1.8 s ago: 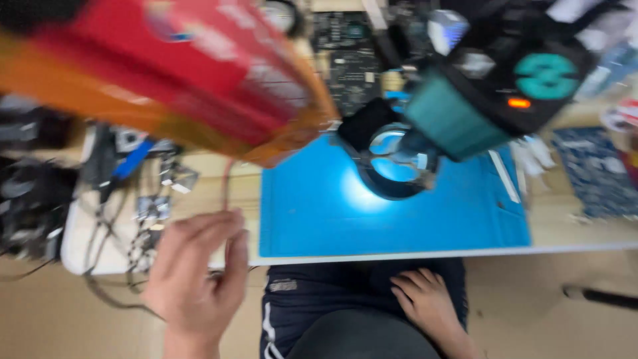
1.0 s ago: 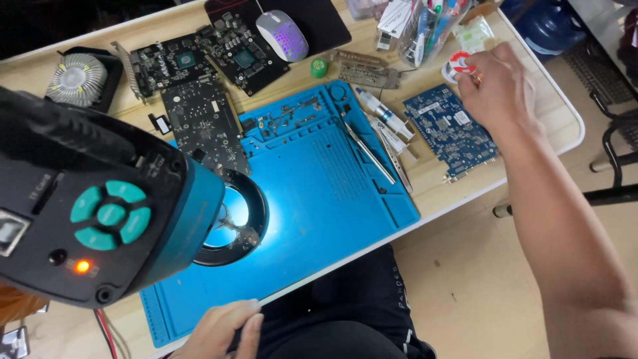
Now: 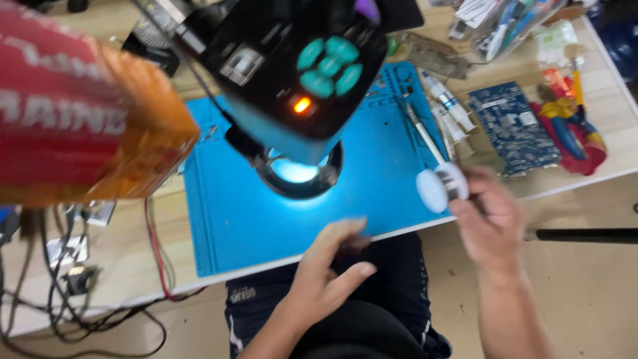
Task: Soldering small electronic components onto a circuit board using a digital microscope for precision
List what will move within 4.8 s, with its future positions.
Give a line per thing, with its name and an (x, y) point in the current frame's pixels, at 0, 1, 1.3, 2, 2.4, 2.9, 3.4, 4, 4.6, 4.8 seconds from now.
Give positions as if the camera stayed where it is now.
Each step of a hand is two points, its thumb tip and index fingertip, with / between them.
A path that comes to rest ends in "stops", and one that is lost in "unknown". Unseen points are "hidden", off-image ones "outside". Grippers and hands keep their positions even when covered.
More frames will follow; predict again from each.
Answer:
white solder wire spool: (442, 187) outside outside outside outside outside outside outside (185, 264) (181, 256)
blue-handled soldering iron: outside outside outside outside outside outside outside (206, 302) (357, 231) (349, 232)
left hand: (368, 265)/(361, 222) (298, 311)/(296, 246) (246, 300)/(264, 282) (233, 314)/(237, 277) (269, 320)/(290, 301) (214, 354)/(225, 352) outside outside (245, 216)/(249, 207) (249, 217)/(251, 216)
right hand: (451, 197)/(450, 188) (300, 296)/(291, 288) (268, 273)/(259, 266) (246, 306)/(240, 305) (300, 280)/(292, 279) (230, 300)/(238, 303) (7, 203)/outside (207, 304)/(213, 272) (352, 230)/(356, 218) (341, 233)/(345, 219)

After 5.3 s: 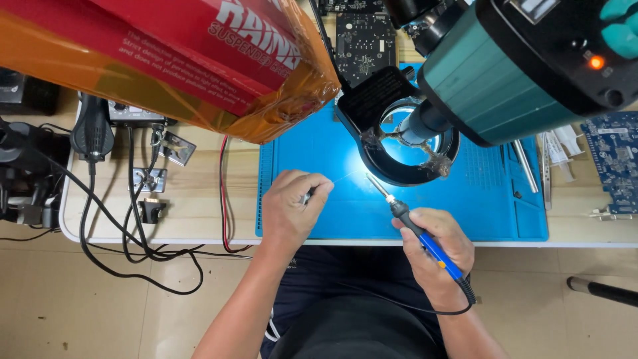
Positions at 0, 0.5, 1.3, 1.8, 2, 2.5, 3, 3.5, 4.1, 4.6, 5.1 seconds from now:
white solder wire spool: (306, 197) (305, 197) (306, 198) (307, 197) (307, 197) (307, 197) (307, 197) (311, 189) (321, 181) (323, 181) (329, 178)
blue-handled soldering iron: (417, 230) (415, 228) (415, 228) (415, 228) (414, 228) (414, 229) (414, 229) (431, 216) (433, 213) (434, 216) (426, 216)
left hand: (327, 185)/(330, 192) (327, 185)/(331, 189) (327, 185)/(330, 189) (327, 184)/(330, 188) (327, 185)/(330, 188) (327, 184)/(330, 189) (327, 184)/(330, 189) (330, 176)/(334, 180) (338, 167)/(343, 161) (330, 177)/(336, 179) (339, 167)/(343, 174)
right hand: (400, 233)/(411, 219) (400, 233)/(410, 219) (400, 233)/(411, 219) (400, 233)/(411, 219) (400, 233)/(411, 220) (400, 233)/(411, 219) (400, 233)/(411, 219) (415, 216)/(425, 204) (415, 211)/(417, 198) (415, 213)/(422, 203) (409, 210)/(412, 202)

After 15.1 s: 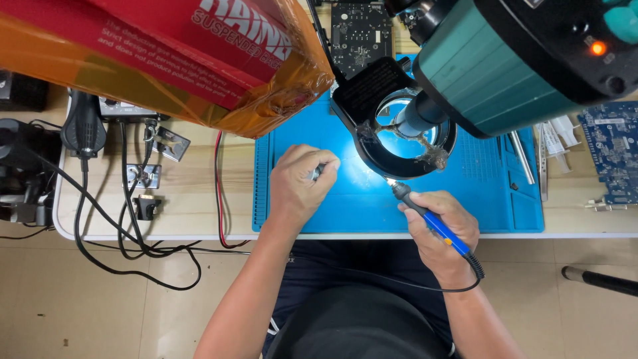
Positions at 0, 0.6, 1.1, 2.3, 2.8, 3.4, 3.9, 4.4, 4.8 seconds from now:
white solder wire spool: (316, 174) (316, 174) (316, 174) (312, 170) (286, 160) stops
blue-handled soldering iron: (424, 211) (423, 212) (424, 211) (464, 227) (560, 318) (578, 340) (572, 327) (582, 338) (522, 290)
metal tweezers: (542, 165) (542, 165) (542, 165) (542, 165) (542, 165) (542, 165) (538, 192) hidden hidden
left hand: (333, 162)/(337, 164) (333, 162)/(336, 165) (333, 162)/(336, 165) (325, 159)/(329, 158) (410, 199)/(413, 185) (534, 169)/(542, 175) (542, 168)/(543, 178) (605, 195)/(620, 196) (377, 222)/(379, 208)
right hand: (406, 208)/(410, 200) (407, 208)/(411, 200) (406, 208)/(411, 200) (449, 218)/(455, 209) (544, 315)/(567, 312) (560, 337)/(571, 332) (553, 324)/(565, 321) (568, 338)/(579, 335) (506, 292)/(511, 273)

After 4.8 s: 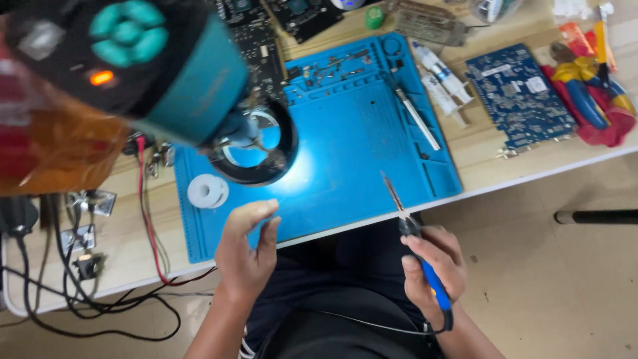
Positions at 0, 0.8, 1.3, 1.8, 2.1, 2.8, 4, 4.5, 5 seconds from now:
blue-handled soldering iron: (422, 254) (349, 178) (348, 183) (341, 186) (339, 186) (334, 186) stops
left hand: (278, 224)/(272, 211) (249, 162)/(251, 157) (244, 168)/(240, 157) (246, 162)/(246, 151) (247, 160)/(248, 151) (247, 159)/(249, 153) (249, 168)/(254, 162) stops
right hand: (407, 260)/(411, 240) (332, 175)/(333, 163) (334, 179)/(333, 169) (325, 183)/(325, 173) (325, 183)/(324, 174) (319, 182)/(318, 175) (320, 193)/(318, 181) stops

